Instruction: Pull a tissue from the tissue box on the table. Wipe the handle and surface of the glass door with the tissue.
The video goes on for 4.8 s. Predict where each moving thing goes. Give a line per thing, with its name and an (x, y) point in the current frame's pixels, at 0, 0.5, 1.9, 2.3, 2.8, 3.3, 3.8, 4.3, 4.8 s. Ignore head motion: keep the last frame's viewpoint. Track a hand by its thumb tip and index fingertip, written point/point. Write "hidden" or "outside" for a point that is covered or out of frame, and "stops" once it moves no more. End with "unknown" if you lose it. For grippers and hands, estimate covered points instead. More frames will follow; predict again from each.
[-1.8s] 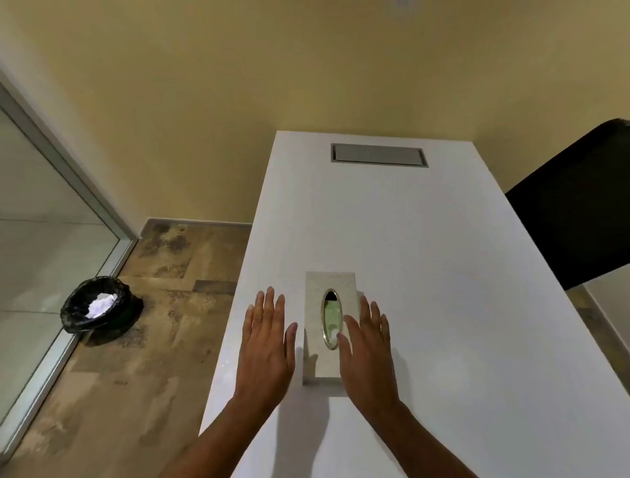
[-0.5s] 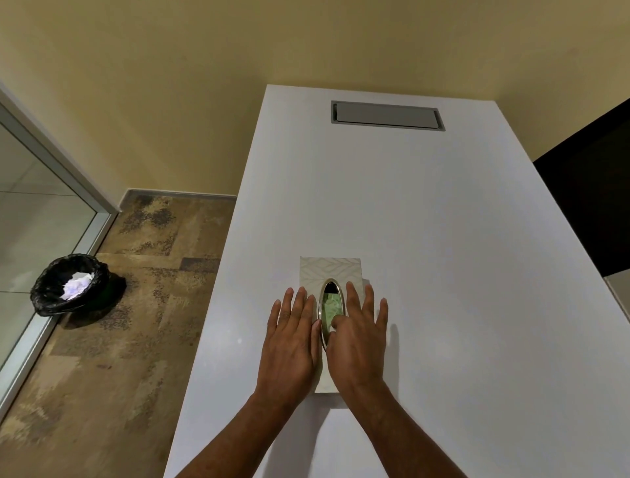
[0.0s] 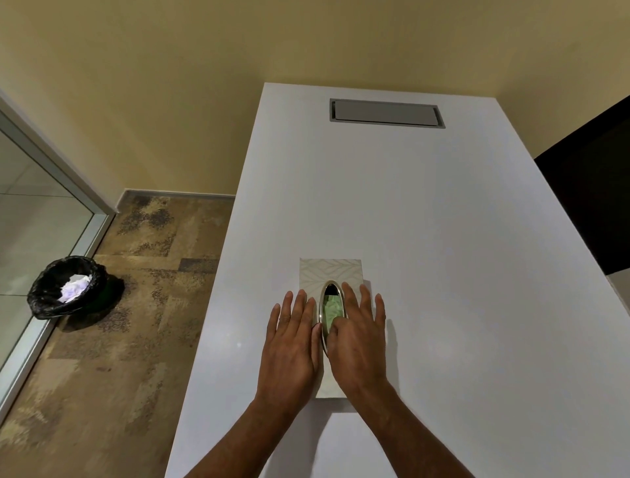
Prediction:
white tissue: hidden hidden (345, 317) (359, 315) (371, 299) (282, 350) hidden hidden hidden
left hand: (319, 328)/(312, 297) (318, 327)/(311, 300) (319, 328)/(311, 299) (317, 327)/(308, 300) (326, 291)/(313, 249) (127, 305)/(84, 220) unknown
right hand: (317, 323)/(331, 301) (338, 330)/(341, 335) (373, 302)/(368, 306) (394, 298)/(389, 295) (391, 282)/(388, 269) (298, 292)/(309, 260) unknown

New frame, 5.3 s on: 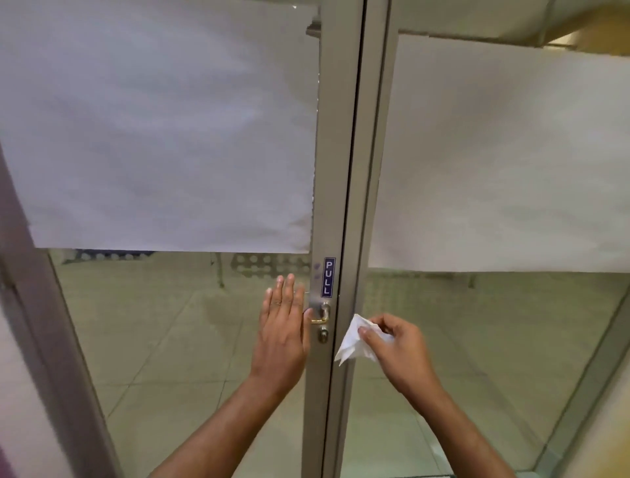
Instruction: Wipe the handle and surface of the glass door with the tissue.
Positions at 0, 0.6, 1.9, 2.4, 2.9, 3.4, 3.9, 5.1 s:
white tissue: (356, 341) (326, 307) (317, 282) (316, 273) (315, 271) (315, 276) (315, 264) (314, 273)
left hand: (305, 310)/(299, 281) (295, 280)/(290, 259) (300, 258)/(294, 236) (303, 247)/(296, 228) stops
right hand: (363, 328)/(365, 337) (336, 299)/(332, 302) (320, 283)/(319, 274) (312, 284)/(315, 274) (311, 281)/(313, 272) (313, 282)/(312, 278) (315, 267)/(313, 263) (311, 283)/(311, 273)

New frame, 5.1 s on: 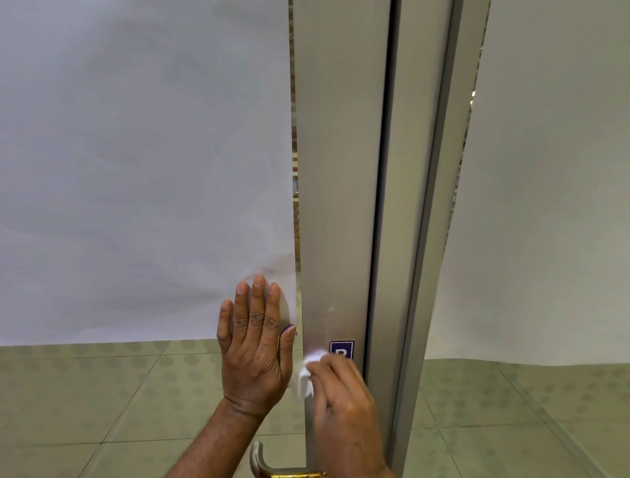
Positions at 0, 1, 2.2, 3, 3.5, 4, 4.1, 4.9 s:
white tissue: (311, 369) (312, 384) (314, 359) (323, 331) (321, 367) (324, 380) (323, 376) (322, 364)
right hand: (305, 391)/(303, 372) (309, 406)/(314, 380) (321, 393)/(307, 369) (327, 364)/(317, 337) (335, 401)/(313, 374) (336, 420)/(313, 392) (335, 407)/(312, 379) (334, 393)/(315, 367)

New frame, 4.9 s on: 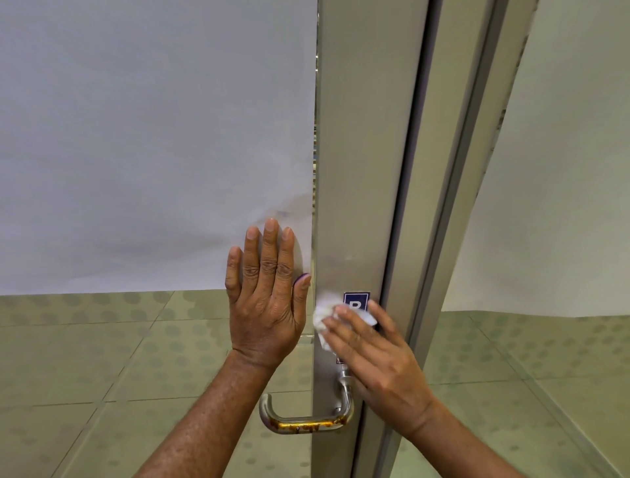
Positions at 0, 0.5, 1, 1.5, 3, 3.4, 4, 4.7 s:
white tissue: (334, 317) (333, 327) (336, 326) (333, 354) hidden hidden (306, 423) (358, 434)
left hand: (298, 269)/(279, 228) (298, 270)/(279, 229) (300, 271)/(280, 229) (299, 270)/(279, 229) (300, 272)/(279, 230) (298, 271)/(278, 230) (300, 272)/(279, 231) (297, 301)/(286, 255)
right hand: (345, 346)/(327, 320) (341, 353)/(323, 330) (336, 352)/(315, 333) (348, 369)/(336, 359) (268, 448)/(260, 426) (265, 451)/(255, 424) (332, 429)/(309, 420) (361, 445)/(353, 414)

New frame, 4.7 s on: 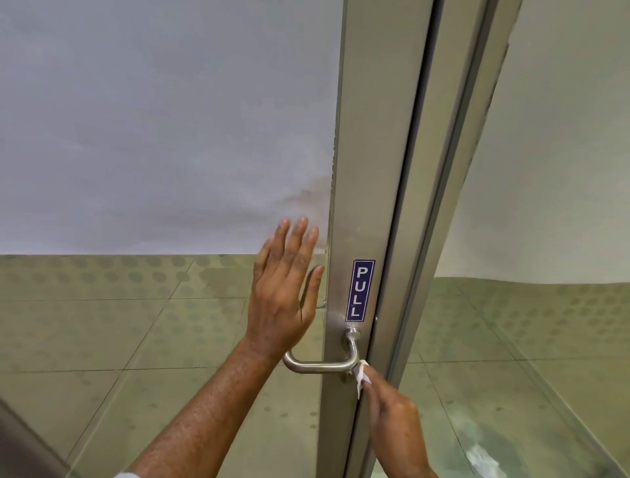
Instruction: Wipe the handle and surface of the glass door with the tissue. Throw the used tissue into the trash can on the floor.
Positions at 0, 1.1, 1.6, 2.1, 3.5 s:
white tissue: (361, 376) outside outside outside hidden
left hand: (316, 263)/(308, 226) outside outside outside outside
right hand: (364, 385)/(358, 361) outside/(549, 446) outside outside outside

